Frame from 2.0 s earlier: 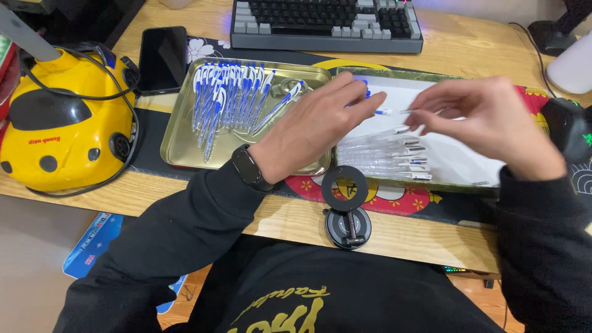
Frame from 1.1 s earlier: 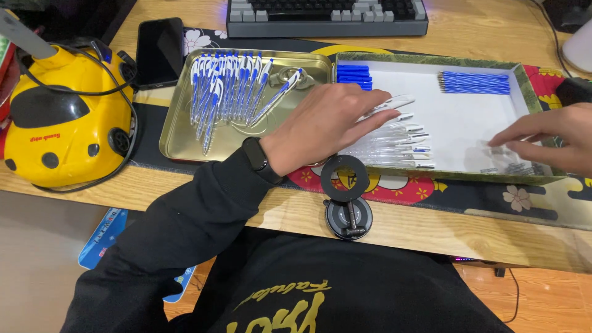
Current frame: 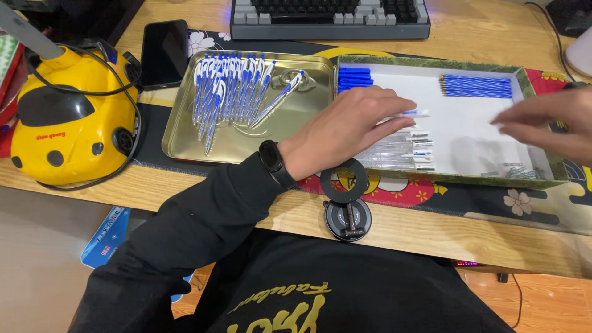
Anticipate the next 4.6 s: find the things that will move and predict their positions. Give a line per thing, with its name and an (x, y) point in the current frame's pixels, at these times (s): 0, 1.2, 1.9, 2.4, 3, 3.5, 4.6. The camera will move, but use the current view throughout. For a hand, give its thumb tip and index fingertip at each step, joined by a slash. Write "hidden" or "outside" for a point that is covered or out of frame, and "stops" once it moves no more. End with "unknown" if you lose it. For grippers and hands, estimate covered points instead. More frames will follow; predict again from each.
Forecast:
clear pen with white clip: (278, 98) (278, 98) (278, 98) hidden hidden (342, 62) (360, 81)
left hand: (411, 126)/(414, 112) (404, 123)/(426, 101) (369, 92)/(364, 105) (310, 92)/(295, 96) (287, 90)/(293, 94) (351, 68)/(354, 54) (356, 90)/(377, 68)
right hand: (503, 131)/(488, 123) (406, 137)/(395, 132) (395, 133)/(380, 130) (392, 137)/(378, 133) (397, 136)/(379, 132) (391, 120)/(376, 115) (362, 102)/(350, 113)

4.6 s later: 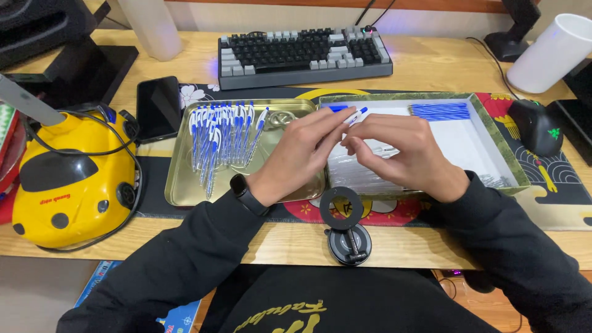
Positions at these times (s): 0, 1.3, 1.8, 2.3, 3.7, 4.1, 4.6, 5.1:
clear pen with white clip: (348, 123) (343, 118) (338, 114) (346, 124) hidden hidden hidden hidden
blue pen plunger: hidden hidden hidden hidden (387, 101) (359, 132) hidden hidden
left hand: (343, 128)/(359, 110) (334, 132)/(349, 107) (324, 149)/(337, 104) (321, 162)/(341, 118) (332, 135)/(366, 108) (338, 130)/(368, 103) (331, 134)/(367, 105) (329, 137)/(362, 105)
right hand: (351, 139)/(342, 149) (344, 145)/(340, 151) (331, 154)/(341, 163) (355, 133)/(365, 158) (398, 86)/(393, 95) (364, 132)/(362, 132) (342, 139)/(350, 132) (340, 143)/(337, 141)

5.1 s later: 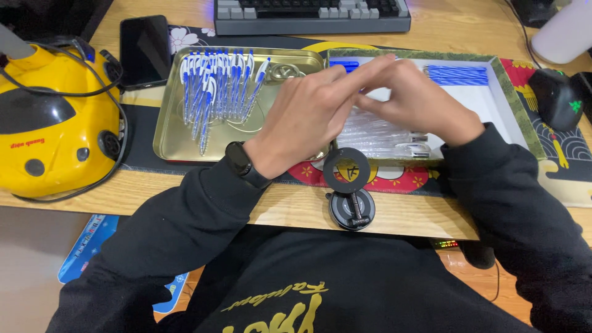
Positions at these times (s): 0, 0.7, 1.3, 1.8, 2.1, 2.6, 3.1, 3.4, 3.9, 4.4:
clear pen with white clip: hidden hidden hidden hidden hidden hidden hidden (374, 83) (366, 95) (372, 102)
thin blue ink refill: hidden hidden (406, 62) (423, 59) (455, 90) (445, 91) (450, 86) hidden hidden hidden
left hand: (341, 92)/(384, 53) (347, 95)/(389, 61) (350, 91)/(386, 62) (354, 92)/(385, 65) (351, 93)/(383, 66) (350, 93)/(385, 66) (351, 93)/(385, 67) (357, 93)/(379, 66) (370, 104)/(378, 79) (355, 91)/(382, 85)
right hand: (352, 100)/(348, 99) (396, 61)/(385, 95) (415, 58)/(404, 73) (449, 48)/(443, 54) (497, 73)/(492, 72) (459, 101)/(455, 97) (472, 78)/(471, 90) (465, 75)/(459, 95) (426, 77)/(414, 83) (367, 113)/(362, 113)

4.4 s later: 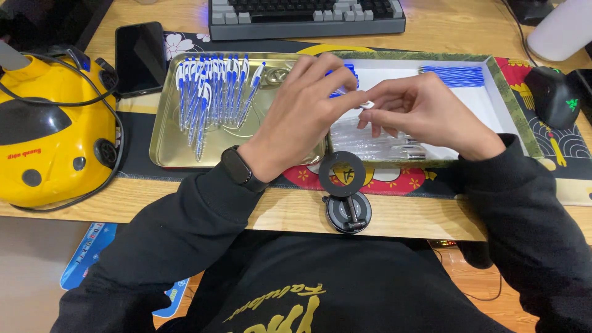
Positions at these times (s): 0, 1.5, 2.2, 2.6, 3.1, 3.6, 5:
clear pen with white clip: (364, 105) (363, 100) (362, 107) (376, 114) (372, 115) hidden hidden
left hand: (347, 95)/(374, 89) (366, 109)/(361, 96) (367, 113)/(366, 102) (365, 115)/(368, 94) (362, 126)/(373, 107) (360, 136)/(350, 140) (310, 110)/(302, 105)
right hand: (360, 117)/(356, 116) (502, 147)/(488, 148) (373, 112)/(370, 99) (389, 113)/(384, 111) (389, 124)/(385, 123) (379, 129)/(371, 127) (369, 125)/(356, 123)

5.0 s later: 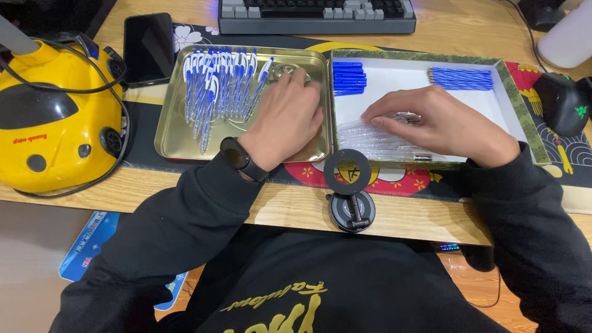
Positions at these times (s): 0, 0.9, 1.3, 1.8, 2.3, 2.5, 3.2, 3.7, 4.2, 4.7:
clear pen with white clip: (259, 88) (279, 68) (293, 69) (314, 75) (346, 83) (361, 90) (369, 98) (373, 88) (367, 79) (367, 84)
left hand: (317, 108)/(309, 102) (298, 94)/(283, 92) (281, 100)/(289, 103) (326, 82)/(345, 61) (340, 88)/(347, 81) (349, 99)/(364, 86) (364, 108)/(378, 92) (363, 98)/(370, 81) (357, 90)/(364, 72) (356, 95)/(366, 77)
right hand: (377, 124)/(364, 122) (377, 125)/(364, 123) (377, 125)/(364, 125) (376, 124)/(365, 124) (380, 115)/(369, 115) (383, 106)/(370, 101) (379, 104)/(381, 94) (405, 79)/(405, 74) (395, 81)/(392, 84) (387, 90)/(382, 93)

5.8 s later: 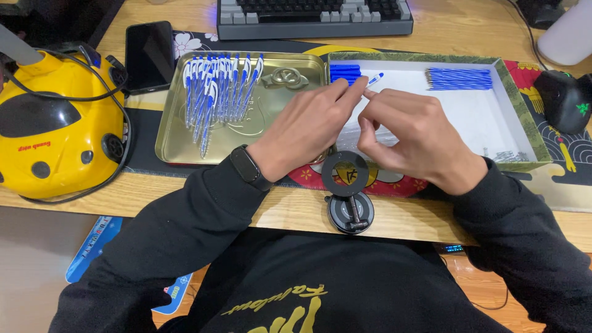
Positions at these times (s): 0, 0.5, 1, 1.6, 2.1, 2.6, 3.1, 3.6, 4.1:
clear pen with white clip: (366, 87) (375, 76) (376, 92) (372, 93) hidden hidden hidden hidden hidden
blue pen plunger: hidden hidden hidden (402, 82) (436, 53) hidden hidden hidden hidden
left hand: (329, 110)/(363, 76) (361, 94)/(376, 66) (363, 105)/(388, 77) (364, 104)/(378, 80) (357, 97)/(396, 64) (348, 96)/(390, 58) (348, 104)/(394, 68) (352, 103)/(397, 70) (343, 103)/(391, 70)
right hand: (370, 118)/(377, 130) (425, 55)/(420, 90) (412, 74)/(430, 102) (413, 72)/(398, 90) (444, 52)/(448, 50) (355, 110)/(356, 102) (346, 108)/(362, 108) (351, 105)/(352, 104) (352, 102)/(355, 102)

